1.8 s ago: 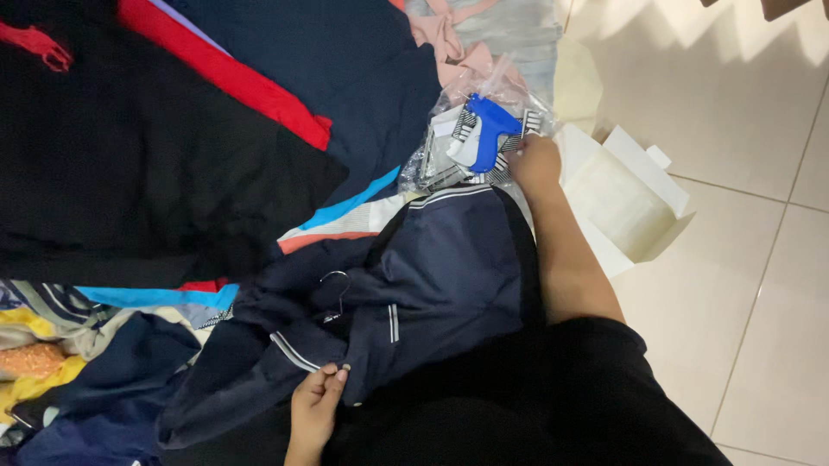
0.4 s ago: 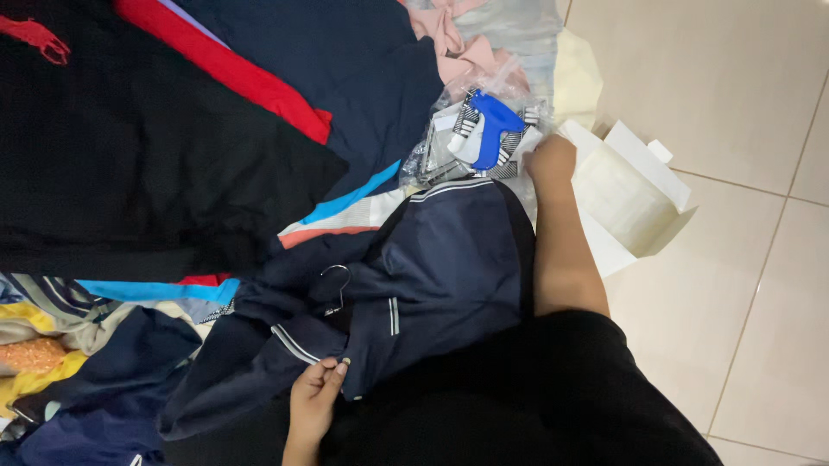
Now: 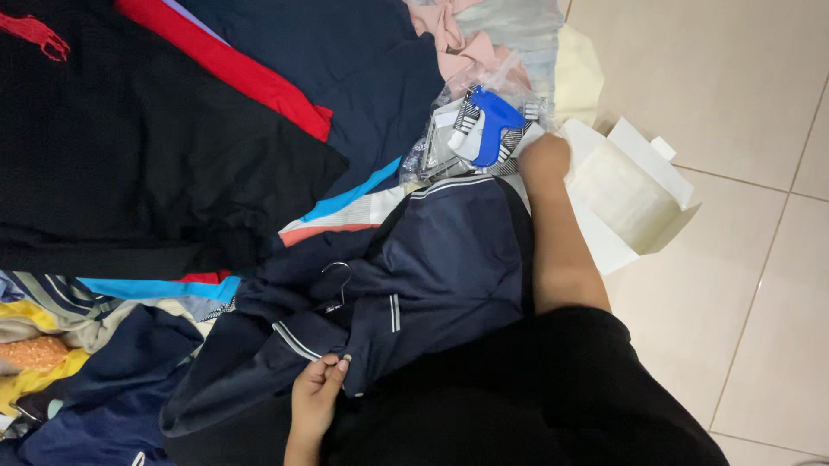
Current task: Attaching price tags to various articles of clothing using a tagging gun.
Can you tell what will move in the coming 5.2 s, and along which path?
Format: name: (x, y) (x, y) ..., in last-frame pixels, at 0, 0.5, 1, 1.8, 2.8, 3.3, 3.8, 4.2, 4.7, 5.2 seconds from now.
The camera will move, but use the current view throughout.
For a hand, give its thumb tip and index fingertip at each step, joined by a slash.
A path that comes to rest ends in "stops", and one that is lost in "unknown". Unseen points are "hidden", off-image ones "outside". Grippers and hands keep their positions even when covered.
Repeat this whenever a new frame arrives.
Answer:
navy polo shirt with white-striped trim on a hanger: (383, 295) (384, 294) (385, 295) (355, 315) (305, 339) (317, 344) (311, 350) (308, 351) (320, 338) (335, 329)
blue tagging gun: (495, 120) (495, 120) (498, 115) (493, 144) (363, 333) (407, 299) (398, 310) (392, 313) (412, 328) (447, 304)
black-and-white striped price tag: (530, 137) (531, 113) (482, 132) (458, 196) (340, 359) (319, 347) (323, 350) (332, 335) (380, 353) (415, 338)
left hand: (345, 372)/(343, 368) (345, 371)/(344, 370) (348, 372)/(347, 369) (352, 375)/(350, 373) (326, 384)/(330, 378) (328, 381)/(328, 379) (321, 385)/(327, 378) (328, 391)/(328, 378) (343, 379)/(337, 372) (356, 375)/(354, 360)
right hand: (536, 153)/(538, 158) (542, 132)/(548, 125) (475, 148)/(501, 141) (433, 204)/(452, 164) (318, 382)/(346, 365) (377, 338)/(398, 331) (388, 349)/(420, 340) (384, 351)/(410, 341) (400, 363)/(401, 362) (444, 339)/(448, 326)

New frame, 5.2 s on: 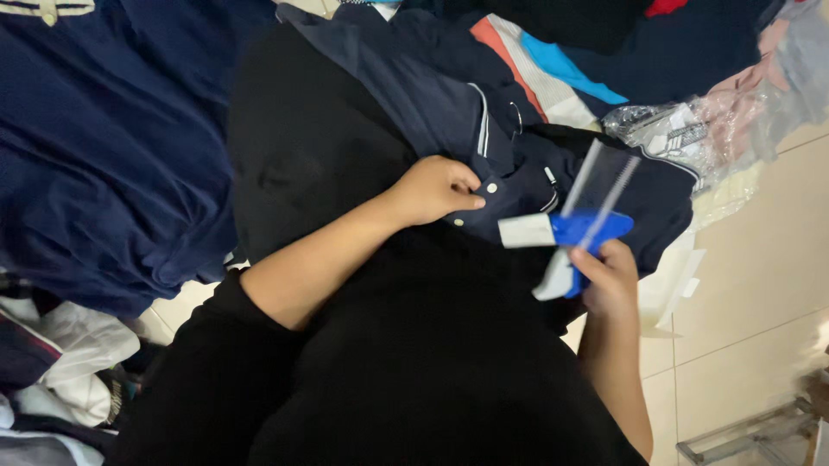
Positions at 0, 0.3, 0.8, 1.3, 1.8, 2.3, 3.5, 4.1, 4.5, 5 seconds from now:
navy polo shirt with white-striped trim on a hanger: (512, 158) (513, 151) (516, 154) (517, 153) (521, 151) (517, 152) (518, 153) (521, 173) (522, 165) (502, 171)
blue tagging gun: (580, 238) (571, 221) (571, 208) (559, 209) (547, 225) (539, 217) (547, 221) (541, 225) (537, 218) (529, 225)
black-and-white striped price tag: (526, 232) (513, 203) (510, 200) (498, 214) (489, 211) (491, 210) (491, 210) (486, 221) (485, 216) (472, 225)
left hand: (484, 210)/(481, 195) (484, 201)/(485, 191) (482, 201)/(485, 191) (480, 200)/(483, 188) (486, 199)/(490, 192) (488, 200)/(490, 193) (481, 195)/(487, 188) (477, 202)/(482, 199) (483, 227)/(485, 199) (472, 220)/(470, 205)
right hand: (575, 261)/(576, 254) (552, 238)/(559, 249) (548, 222)/(561, 240) (542, 228)/(556, 246) (524, 248)/(549, 261) (528, 232)/(533, 241) (522, 231)/(530, 241) (525, 244)/(528, 246) (524, 234)/(527, 237) (516, 243)/(523, 241)

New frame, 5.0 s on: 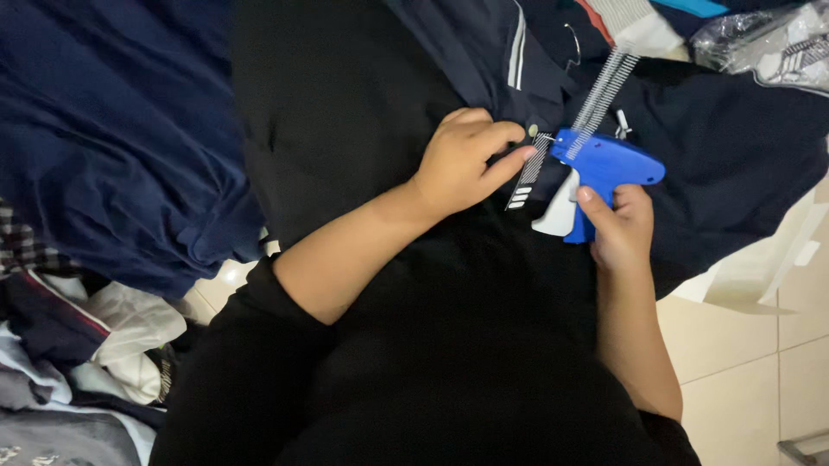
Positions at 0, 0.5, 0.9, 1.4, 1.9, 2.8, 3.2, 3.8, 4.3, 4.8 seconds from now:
navy polo shirt with white-striped trim on a hanger: (567, 93) (561, 101) (551, 98) (562, 104) (594, 119) (658, 122) (641, 123) (664, 125) (661, 123) (657, 120)
blue tagging gun: (601, 170) (604, 174) (606, 175) (636, 155) (536, 218) (599, 198) (597, 197) stops
black-and-white striped price tag: (528, 172) (527, 176) (524, 178) (529, 177) (528, 172) (553, 168) (550, 161) (534, 177) stops
left hand: (531, 159)/(527, 141) (517, 166)/(527, 153) (509, 166)/(524, 153) (519, 154)/(526, 160) (529, 158)/(533, 153) (550, 89)/(580, 90) (518, 135)/(547, 115) (531, 152)/(553, 132) (537, 149)/(554, 127) (536, 147)/(554, 125)
right hand: (584, 194)/(592, 191) (591, 202)/(592, 192) (593, 197)/(592, 186) (624, 190)/(684, 205) (534, 252)/(553, 204) (599, 223)/(563, 191) (599, 216)/(576, 180) (587, 220)/(565, 191) stops

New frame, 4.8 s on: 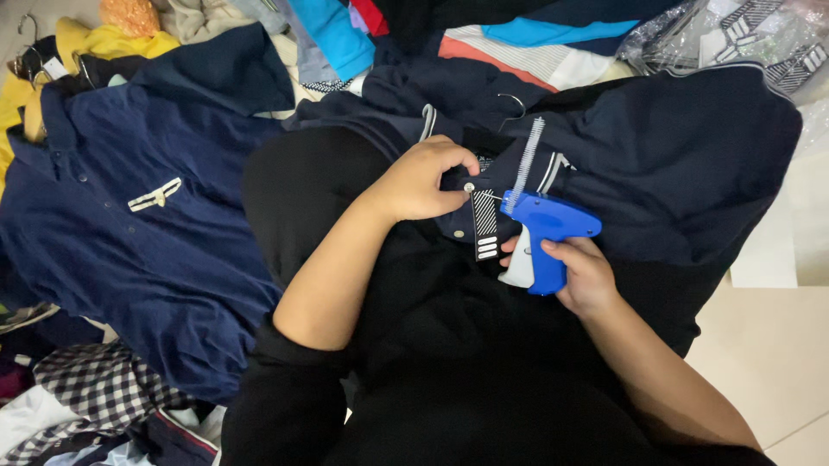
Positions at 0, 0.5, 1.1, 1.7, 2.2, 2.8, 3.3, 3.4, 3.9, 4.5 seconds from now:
navy polo shirt with white-striped trim on a hanger: (551, 151) (546, 145) (551, 148) (560, 171) (549, 156) (521, 151) (487, 170) (484, 174) (491, 202) (528, 179)
blue tagging gun: (545, 229) (544, 228) (539, 227) (557, 252) (593, 253) (597, 249) (639, 265) (651, 298) (645, 306) (558, 282)
black-and-white striped price tag: (484, 225) (486, 224) (491, 230) (505, 232) (544, 216) (535, 217) (586, 141) (582, 236) (552, 225) (491, 261)
left hand: (469, 205)/(475, 183) (472, 205)/(474, 181) (494, 225)/(470, 170) (518, 273)/(487, 233) (446, 148)/(441, 143) (440, 177)/(448, 163) (410, 270)/(446, 231) (410, 302)/(433, 250) (427, 346)/(462, 244) (481, 276)/(479, 244)
right hand: (543, 251)/(523, 231) (543, 249)/(524, 231) (540, 250)/(512, 231) (541, 298)/(521, 238) (581, 296)/(555, 230) (575, 288)/(549, 219) (627, 316)/(596, 242) (647, 342)/(619, 279) (641, 354)/(606, 277) (541, 338)/(512, 269)

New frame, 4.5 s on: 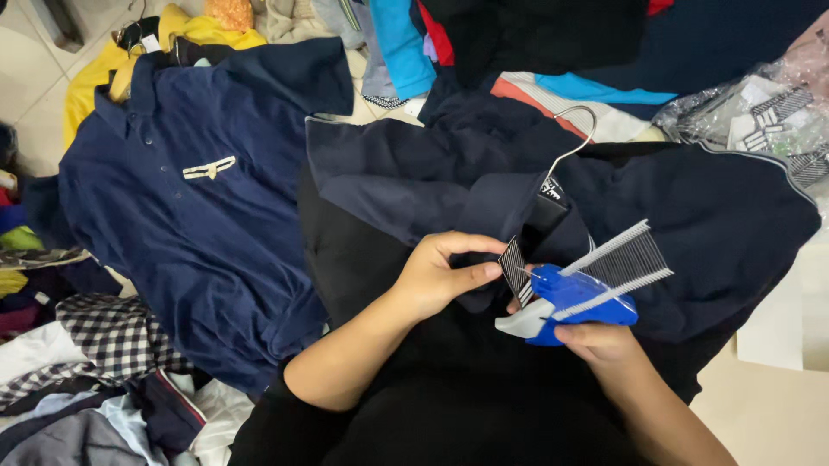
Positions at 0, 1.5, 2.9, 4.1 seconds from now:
navy polo shirt with white-striped trim on a hanger: (563, 201) (550, 208) (540, 208) (535, 206)
black-and-white striped price tag: (516, 271) (526, 294) stops
left hand: (506, 280)/(508, 252) (497, 282)/(489, 253) (497, 284)/(485, 262) (499, 285)/(486, 260)
right hand: (550, 351)/(532, 283) (563, 334)/(524, 288) (566, 337)/(526, 299) (564, 344)/(525, 308)

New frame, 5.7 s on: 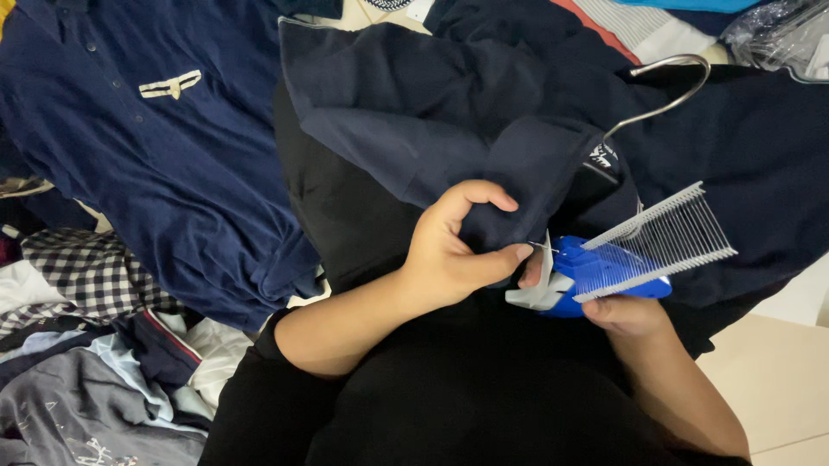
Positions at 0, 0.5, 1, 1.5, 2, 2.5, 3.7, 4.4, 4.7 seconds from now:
navy polo shirt with white-striped trim on a hanger: (570, 149) (569, 149) (570, 148) (572, 142) (570, 150) (541, 162) outside outside (93, 66)
blue tagging gun: (601, 272) (598, 274) (597, 276) (597, 272) (600, 270) outside hidden hidden hidden
black-and-white striped price tag: (545, 264) (543, 269) (542, 272) (528, 276) (518, 269) (446, 204) outside hidden hidden
left hand: (522, 252)/(509, 211) (524, 257)/(515, 224) (531, 264)/(528, 229) (534, 258)/(528, 218) (536, 260)/(539, 251) (451, 188)/(445, 189) (349, 202)/(279, 127) (58, 245)/(19, 215) (103, 377)/(84, 361)
right hand: (584, 313)/(541, 277) (573, 316)/(538, 277) (578, 316)/(545, 290) (575, 317)/(551, 309) (571, 305)/(540, 282) outside outside unknown

